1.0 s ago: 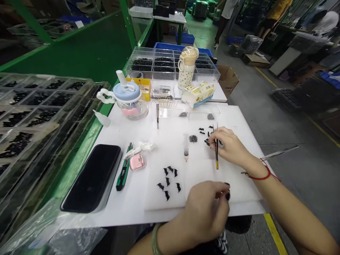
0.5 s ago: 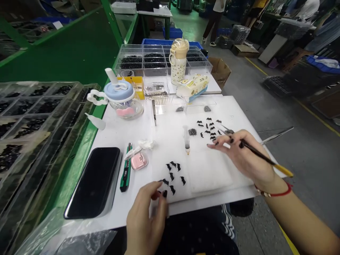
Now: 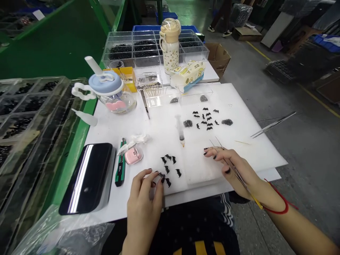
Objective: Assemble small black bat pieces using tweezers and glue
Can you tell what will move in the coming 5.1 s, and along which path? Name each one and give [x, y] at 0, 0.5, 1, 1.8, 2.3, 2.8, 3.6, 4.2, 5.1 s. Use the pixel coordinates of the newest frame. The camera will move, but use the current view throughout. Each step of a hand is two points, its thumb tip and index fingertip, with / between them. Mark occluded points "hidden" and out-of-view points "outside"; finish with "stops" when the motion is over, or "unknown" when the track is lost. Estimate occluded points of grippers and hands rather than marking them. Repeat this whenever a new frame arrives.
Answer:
tweezers with yellow end: [238, 175] [261, 181] [253, 161] [257, 174] [240, 163] [245, 141] [231, 150] [232, 146] [225, 144]
small black bat piece: [162, 177] [165, 178] [178, 187] [212, 171] [210, 163] [210, 163] [206, 163] stops
left hand: [157, 179]/[157, 173] [159, 181]/[161, 180] [172, 189]/[174, 190] [209, 177]/[215, 170] [208, 172]/[209, 161] [203, 170]/[215, 160] [197, 170]/[211, 161] [197, 169]/[211, 161] [200, 166]/[215, 160]
right hand: [218, 166]/[213, 161] [248, 169]/[232, 159] [246, 158]/[226, 151] [235, 182]/[233, 157] [222, 196]/[221, 178] [247, 150]/[223, 146] [216, 153]/[217, 148] [220, 148]/[219, 146] [217, 148]/[212, 151]

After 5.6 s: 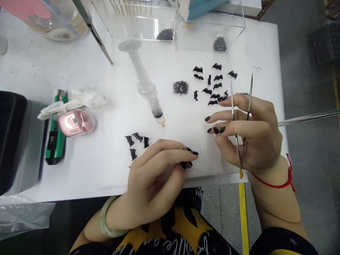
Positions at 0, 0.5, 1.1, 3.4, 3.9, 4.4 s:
tweezers with yellow end: [241, 131] [233, 134] [235, 132] [278, 103] [283, 100] [275, 100]
right hand: [219, 130]/[215, 138] [217, 133]/[214, 138] [214, 132]/[218, 131] [228, 126]/[231, 122] [229, 122]/[231, 123] [228, 121]/[227, 122]

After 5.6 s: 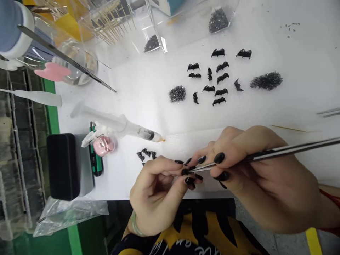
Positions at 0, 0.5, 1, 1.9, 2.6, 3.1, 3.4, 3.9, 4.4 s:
tweezers with yellow end: [268, 154] [263, 160] [255, 121] [262, 144] [258, 145] [256, 148] [260, 145] [263, 148] [296, 107]
small black bat piece: [189, 171] [189, 174] [189, 172] [190, 172] [190, 173] [189, 172] [192, 173] [195, 172] [197, 174]
left hand: [187, 175]/[179, 167] [187, 177]/[181, 167] [187, 176]/[182, 168] [188, 177]/[182, 163] [189, 177]/[182, 164] [188, 178]/[181, 168] [188, 178]/[183, 169] [188, 176]/[189, 170] [190, 174]/[193, 175]
right hand: [213, 172]/[226, 175] [211, 174]/[218, 174] [223, 146]/[241, 143] [210, 171]/[220, 171] [208, 168]/[217, 167] [206, 167]/[217, 165] [218, 162]/[228, 164] [218, 164]/[222, 168] [224, 135]/[220, 137]

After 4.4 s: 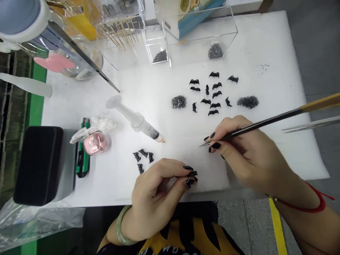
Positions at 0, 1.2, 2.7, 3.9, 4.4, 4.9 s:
tweezers with yellow end: [268, 122] [264, 124] [263, 124] [263, 131] [259, 132] [263, 129]
left hand: [184, 175]/[189, 174] [186, 174]/[194, 169] [187, 175]/[193, 166] [181, 177]/[181, 158] stops
right hand: [217, 140]/[214, 141] [214, 138]/[213, 139] [216, 139]/[213, 141] [210, 159]/[215, 164] [209, 156]/[213, 164] [209, 163]/[217, 163]

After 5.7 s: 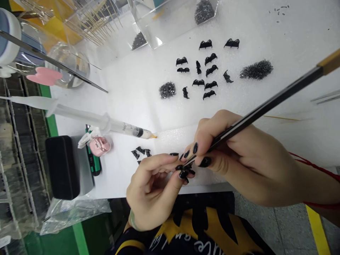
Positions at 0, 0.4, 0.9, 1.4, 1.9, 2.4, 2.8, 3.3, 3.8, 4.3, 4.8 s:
tweezers with yellow end: [260, 111] [258, 116] [253, 119] [249, 118] [247, 117] [244, 116] [248, 114] [264, 97] [258, 96] [253, 100] [250, 103]
right hand: [199, 153]/[206, 161] [196, 154]/[201, 161] [196, 155]/[205, 162] [197, 161]/[202, 159] [197, 167]/[202, 158] [196, 165]/[201, 157] [196, 162]/[201, 157] [194, 153]/[200, 157] [195, 153]/[195, 155] [192, 149]/[196, 150] [198, 145]/[206, 134]

